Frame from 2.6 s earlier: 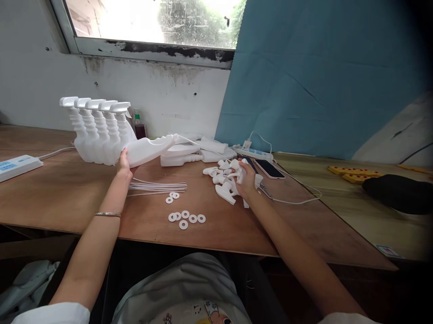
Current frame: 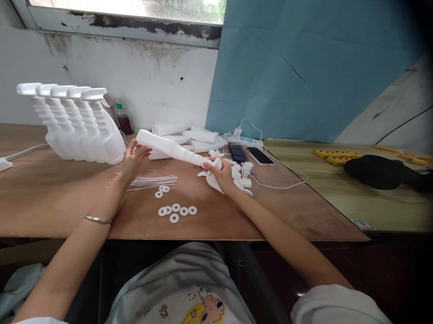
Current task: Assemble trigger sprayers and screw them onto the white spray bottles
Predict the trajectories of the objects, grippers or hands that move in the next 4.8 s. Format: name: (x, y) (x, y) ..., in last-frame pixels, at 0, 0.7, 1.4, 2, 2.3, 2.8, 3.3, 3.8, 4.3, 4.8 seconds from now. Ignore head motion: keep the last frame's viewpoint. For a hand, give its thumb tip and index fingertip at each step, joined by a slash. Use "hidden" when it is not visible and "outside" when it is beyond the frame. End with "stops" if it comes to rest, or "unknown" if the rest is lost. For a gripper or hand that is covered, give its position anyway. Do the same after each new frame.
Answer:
white trigger sprayer with tube: (215, 164) (216, 164) (217, 164) (217, 164) (218, 164) (213, 167) (207, 179) (211, 171) (214, 164) (214, 166)
left hand: (145, 146)/(143, 142) (149, 152)/(140, 143) (141, 143)/(140, 146) (143, 148)/(142, 141) (147, 151)/(143, 140) (134, 141)/(141, 144) (145, 147)/(148, 140) (144, 150)/(148, 141) stops
right hand: (205, 163)/(206, 163) (204, 165)/(206, 161) (204, 164)/(206, 161) (206, 162)/(207, 163) (207, 161)/(208, 163) (202, 168)/(204, 162) (199, 176)/(200, 168) (199, 173)/(201, 165) (224, 152)/(213, 148) (210, 163)/(211, 164)

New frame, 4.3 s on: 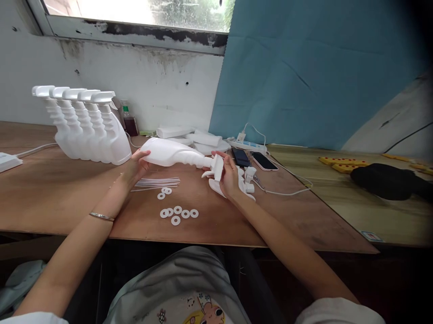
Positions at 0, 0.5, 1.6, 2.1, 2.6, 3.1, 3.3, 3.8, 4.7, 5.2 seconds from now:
white spray bottle: (170, 153) (169, 150) (175, 154) (183, 159) (184, 162) (187, 164) (186, 161) (134, 129) (120, 140) (123, 141)
white trigger sprayer with tube: (216, 167) (217, 170) (224, 166) (235, 164) (236, 164) (238, 164) (236, 163) (134, 76) (110, 99) (112, 99)
left hand: (149, 152)/(153, 143) (147, 151)/(150, 143) (152, 156)/(157, 145) (163, 162)/(162, 152) (169, 172)/(163, 145) (173, 183)/(172, 151) (176, 176)/(173, 152) (146, 146)/(131, 138) (129, 156)/(113, 145) (132, 153)/(110, 144)
right hand: (227, 156)/(216, 152) (213, 166)/(214, 167) (208, 190)/(221, 150) (215, 165)/(222, 151) (217, 164)/(218, 155) (221, 162)/(220, 156) (221, 163)/(215, 157) (201, 180)/(210, 150) (190, 188)/(189, 166) (206, 176)/(203, 170)

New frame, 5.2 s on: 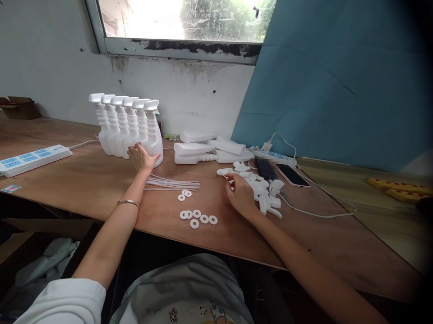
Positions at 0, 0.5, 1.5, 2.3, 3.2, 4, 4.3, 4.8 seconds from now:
white trigger sprayer: hidden (240, 194) (211, 197) (207, 197) stops
white ring gasket: (181, 197) (181, 197) (183, 197) (210, 193) stops
left hand: (159, 154)/(141, 144) (184, 173)/(181, 173) (183, 199)/(180, 194) (209, 196)/(205, 194) (207, 203)/(204, 195) (207, 204)/(205, 199) stops
right hand: (229, 183)/(225, 177) (230, 187)/(233, 182) (206, 202)/(207, 194) (201, 208)/(206, 188) (202, 206)/(211, 189) (209, 204)/(211, 198) stops

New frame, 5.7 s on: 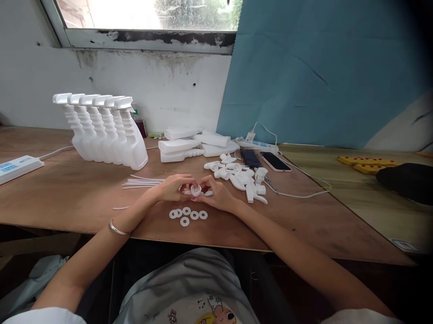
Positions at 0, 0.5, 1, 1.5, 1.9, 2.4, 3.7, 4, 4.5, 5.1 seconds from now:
thin white dip tube: (139, 203) (146, 201) (162, 189) (146, 165) (174, 156) (168, 155) (173, 149) (185, 143) (190, 143) (185, 144)
left hand: (194, 199)/(196, 192) (161, 199)/(156, 193) (165, 195)/(161, 195) (165, 163)/(167, 161) (178, 169)/(174, 167) (169, 155)/(163, 149) (180, 162)/(179, 157) (192, 176)/(191, 172) (196, 185)/(192, 182) (195, 186)/(190, 183)
right hand: (195, 201)/(202, 186) (196, 195)/(199, 183) (196, 195)/(198, 184) (196, 194)/(197, 185) (196, 195)/(197, 186) (193, 197)/(192, 184) stops

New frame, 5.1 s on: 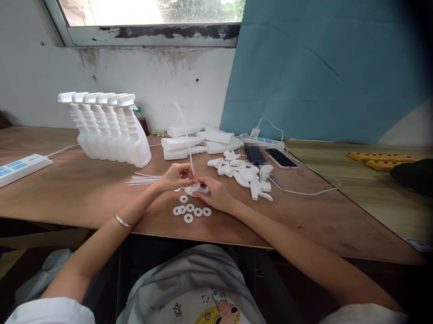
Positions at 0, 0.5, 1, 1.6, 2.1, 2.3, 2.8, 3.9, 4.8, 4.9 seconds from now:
white trigger sprayer: (196, 190) (195, 191) (196, 188) (198, 186) (211, 168) (226, 166) (259, 158) (284, 153) stops
thin white dip tube: (188, 140) (189, 141) (195, 140) (196, 143) (194, 133) hidden hidden (247, 132) (240, 136) (241, 136)
left hand: (199, 183)/(193, 180) (199, 186)/(194, 182) (201, 182)/(196, 180) (198, 185)/(195, 180) (184, 153)/(176, 145) (176, 146)/(157, 138) (173, 146)/(159, 139) (155, 140)/(163, 148) (152, 140)/(160, 146) (153, 141)/(160, 146)
right hand: (194, 193)/(195, 184) (194, 193)/(195, 183) (195, 192)/(196, 180) (197, 189)/(202, 172) (214, 170)/(219, 171) (227, 164)/(227, 163) (269, 150)/(268, 151) (294, 148)/(286, 144) stops

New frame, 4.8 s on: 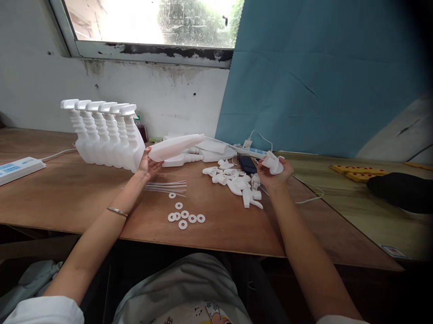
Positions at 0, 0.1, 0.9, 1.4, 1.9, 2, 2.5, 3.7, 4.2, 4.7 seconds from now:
white trigger sprayer: (272, 163) (271, 163) (234, 167) (232, 170) (231, 171) (231, 172) (230, 170) (231, 169) (230, 172) (227, 174)
white spray bottle: (173, 148) (173, 148) (190, 160) (189, 162) (187, 163) (187, 164) (185, 162) (186, 158) (186, 163) (185, 168)
left hand: (151, 147)/(157, 153) (151, 148)/(158, 153) (164, 152)/(166, 155) (162, 151)/(171, 153) (166, 157)/(168, 154) (167, 158)/(170, 155) (165, 157)/(168, 153) (168, 154)/(167, 154) (167, 154)/(167, 159) (167, 156)/(165, 165)
right hand: (280, 158)/(272, 155) (279, 158)/(271, 155) (236, 159)/(235, 164) (219, 172)/(225, 165) (217, 175)/(223, 167) (217, 176)/(222, 171) (217, 175)/(222, 167) (217, 172)/(219, 167) (215, 178)/(219, 170) (214, 180)/(216, 172)

